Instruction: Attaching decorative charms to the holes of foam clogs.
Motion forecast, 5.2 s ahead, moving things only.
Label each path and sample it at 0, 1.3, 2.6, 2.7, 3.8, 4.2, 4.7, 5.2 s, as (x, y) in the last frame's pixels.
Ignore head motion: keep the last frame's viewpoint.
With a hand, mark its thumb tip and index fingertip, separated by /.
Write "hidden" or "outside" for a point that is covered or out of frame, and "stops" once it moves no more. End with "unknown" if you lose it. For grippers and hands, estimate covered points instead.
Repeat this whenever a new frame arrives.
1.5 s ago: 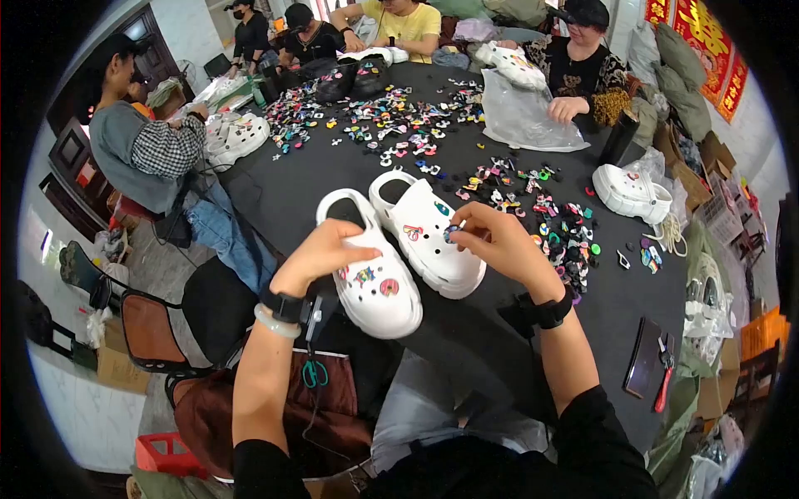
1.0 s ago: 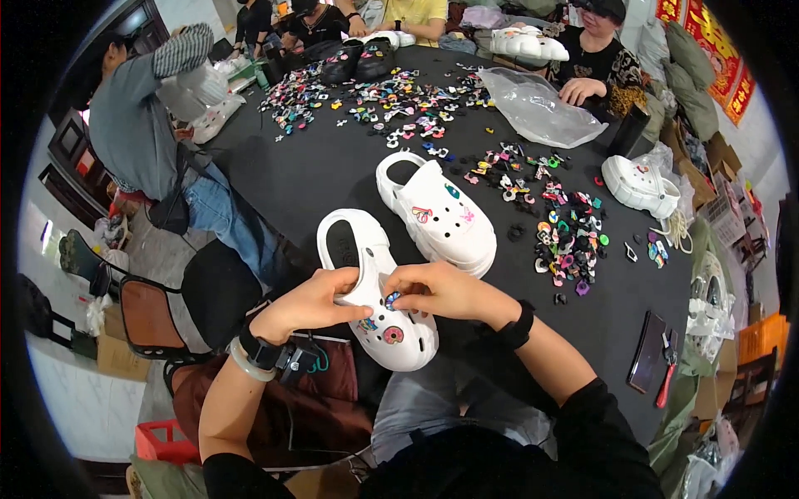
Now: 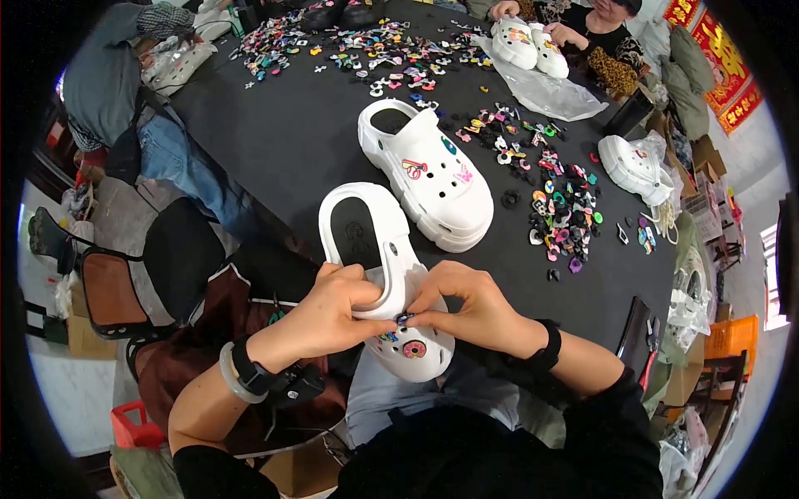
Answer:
white clog with donut charm: (390, 287) (369, 256) (360, 201) (360, 201) (355, 183) stops
white clog with teal and pink charms: (428, 177) (428, 177) (428, 177) (428, 177) (433, 178) (459, 226) (467, 231) (466, 232)
small blue patterned charm: (403, 319) (344, 213) hidden hidden hidden hidden (372, 161) (372, 161)
small white and pink charm: hidden hidden hidden hidden (484, 203) (487, 220) (481, 223) (479, 226)
left hand: (390, 334)/(386, 320) (335, 226)/(336, 210) (373, 163)/(364, 166) (374, 163)/(365, 166) (405, 156)/(392, 127) (453, 202)/(452, 186) (465, 210)/(467, 199) (467, 213)/(469, 201)
right hand: (414, 325)/(419, 309) (516, 319)/(524, 285) (458, 139)/(457, 132) (460, 140)/(459, 134) (490, 200)/(476, 194) (485, 225)/(476, 215) (467, 236)/(478, 213) (460, 235)/(467, 177)

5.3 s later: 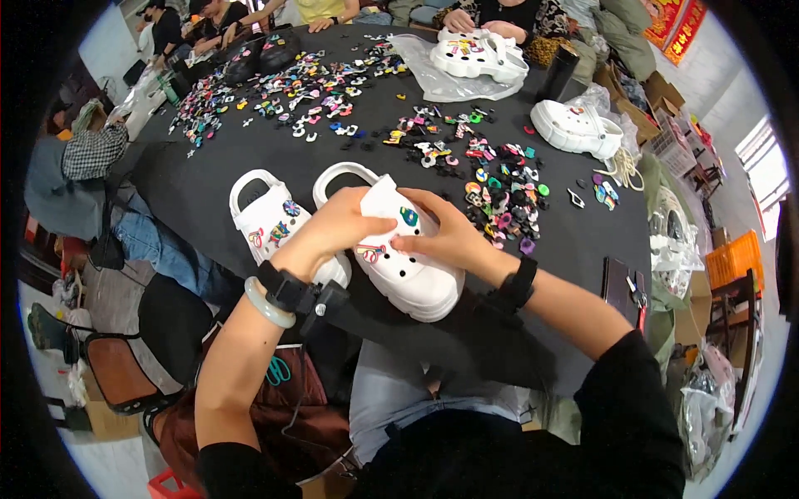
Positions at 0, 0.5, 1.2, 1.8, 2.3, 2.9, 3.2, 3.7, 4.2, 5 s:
white clog with donut charm: (277, 228) (277, 228) (277, 228) (298, 248) (344, 291) (246, 243) (206, 181) hidden hidden hidden
white clog with teal and pink charms: (399, 247) (397, 247) (400, 249) (398, 248) (398, 248) (277, 153) (191, 137) hidden hidden hidden
small blue patterned charm: (291, 207) (291, 207) (289, 211) (287, 213) (327, 258) hidden hidden hidden hidden hidden
pair of light blue clogs: hidden hidden hidden hidden hidden hidden hidden hidden (678, 382) (608, 346)
clear plastic shoe bag: hidden hidden hidden hidden hidden hidden hidden hidden (679, 382) (609, 345)
left hand: (395, 224)/(398, 214) (392, 217)/(394, 214) (372, 195)/(367, 201) (280, 212)/(271, 212) (327, 262)/(330, 221) (205, 173)/(230, 175) (159, 147)/(183, 144) (200, 143)/(192, 129) (369, 258)/(350, 202) (429, 282)/(412, 252)
right hand: (396, 247)/(403, 196) (416, 261)/(418, 237) (457, 228)/(452, 214) (449, 252)/(449, 256) (452, 279)/(458, 279) (450, 269)/(443, 265) (439, 266)/(432, 260) (417, 257)/(407, 249) (671, 265)/(668, 207) (602, 360)/(616, 358)

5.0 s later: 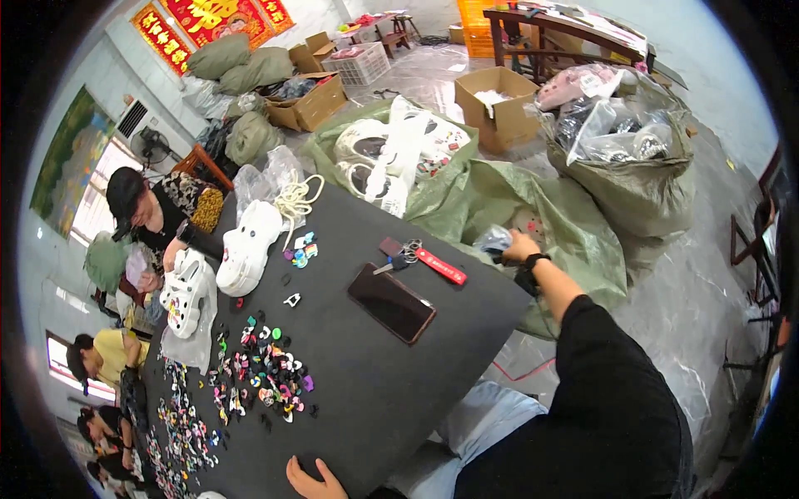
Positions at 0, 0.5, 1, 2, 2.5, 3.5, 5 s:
pair of light blue clogs: (494, 242) (590, 132) (297, 429) (267, 488) stops
clear plastic shoe bag: (493, 241) (585, 130) (296, 432) (288, 480) (292, 486) (282, 496) (278, 498)
left hand: (318, 459)/(296, 458) (330, 458)/(309, 453) outside/(298, 487) outside outside outside outside
right hand: (505, 256)/(512, 233) (639, 137)/(637, 113) (369, 377)/(354, 361) outside outside (333, 468)/(367, 472) outside

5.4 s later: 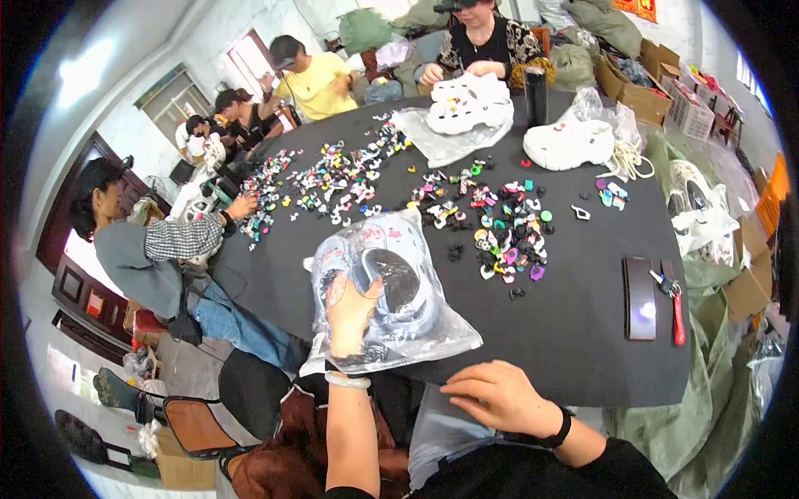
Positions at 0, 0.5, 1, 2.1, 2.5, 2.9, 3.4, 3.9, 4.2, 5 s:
pair of light blue clogs: (378, 284) (433, 353) (441, 370) (376, 410) (308, 343) (349, 279) (325, 278) stops
clear plastic shoe bag: (385, 297) (429, 345) (433, 360) (519, 379) (546, 327) (555, 377) (503, 402) (471, 392) (421, 359) (421, 340)
left hand: (380, 280)/(352, 282) (406, 372)/(405, 358) (421, 410)/(422, 397) (372, 437)/(370, 421) (297, 370)/(292, 352) (337, 276)/(325, 259) (379, 384)/(352, 312) (381, 436)/(374, 425) (351, 409)/(331, 395) (356, 427)/(342, 388)
right hand: (455, 403)/(447, 390) (543, 332)/(565, 291) (521, 346)/(524, 343) (653, 299)/(644, 278) (670, 323)/(661, 298) (663, 385)/(651, 372) (606, 457)/(586, 462) (634, 341)/(570, 283) (515, 360)/(495, 340) (521, 361)/(521, 338)

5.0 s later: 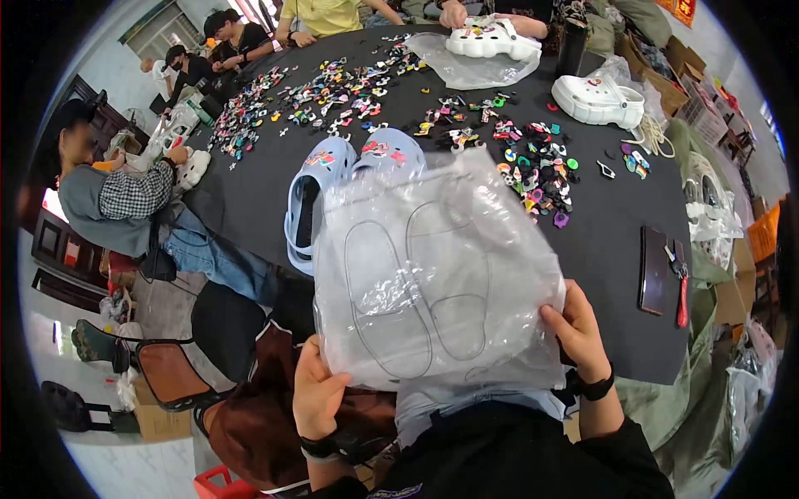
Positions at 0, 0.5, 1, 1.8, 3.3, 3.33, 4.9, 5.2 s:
clear plastic shoe bag: (434, 277) (447, 298) (461, 379) (468, 329) (438, 349) (429, 357) (442, 376) (441, 397)
left hand: (350, 379)/(335, 331) (365, 392)/(333, 343) (337, 456)/(329, 457) (399, 355)/(393, 329) (437, 397)/(449, 385) (437, 399)/(449, 389) (453, 406)/(433, 351) (433, 427)/(424, 389)
right hand: (541, 314)/(541, 287) (571, 348)/(573, 311) (595, 386)/(602, 384) (575, 334)/(553, 277) (474, 399)/(449, 325) (464, 405)/(438, 335) (436, 360)/(435, 344) (422, 383)/(412, 360)

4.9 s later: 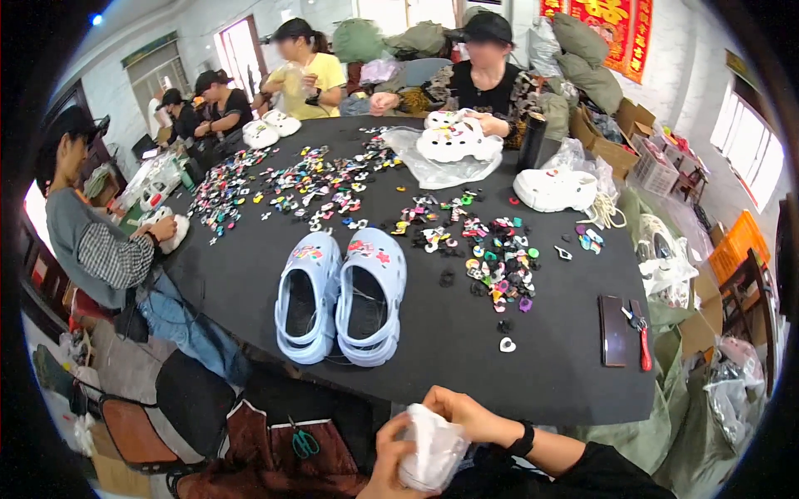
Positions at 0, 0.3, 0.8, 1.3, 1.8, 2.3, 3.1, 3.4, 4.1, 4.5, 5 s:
clear plastic shoe bag: (431, 449) (431, 467) (263, 296) (304, 287) (282, 288) (288, 311) (295, 308) stops
teal-handled scissors: (303, 442) (303, 442) (303, 442) (303, 442) (303, 442) (303, 442) (303, 442) (303, 442) (303, 442) (305, 439) (327, 461)
thin clear tie string: (340, 359) (340, 359) (340, 359) (340, 359) (340, 359) (340, 359) (340, 359) (332, 402) (331, 403) (329, 400) (325, 400)
left hand: (446, 472)/(424, 426) (429, 493)/(418, 460) (256, 289)/(237, 276) (305, 298)/(306, 284) (289, 291)/(287, 286) (303, 291)/(305, 286) (350, 387)/(340, 369) (352, 436)/(348, 430) (314, 425)/(310, 421) (308, 438)/(303, 443) (329, 458)/(331, 456)
right hand: (423, 436)/(420, 422) (412, 457)/(399, 438) (449, 249)/(459, 197) (359, 311)/(354, 289) (362, 316)/(369, 311) (364, 332)/(376, 319) (395, 365)/(383, 332) (375, 414)/(356, 393) (383, 397)/(372, 395) (373, 402)/(370, 397) (367, 402)/(365, 396)

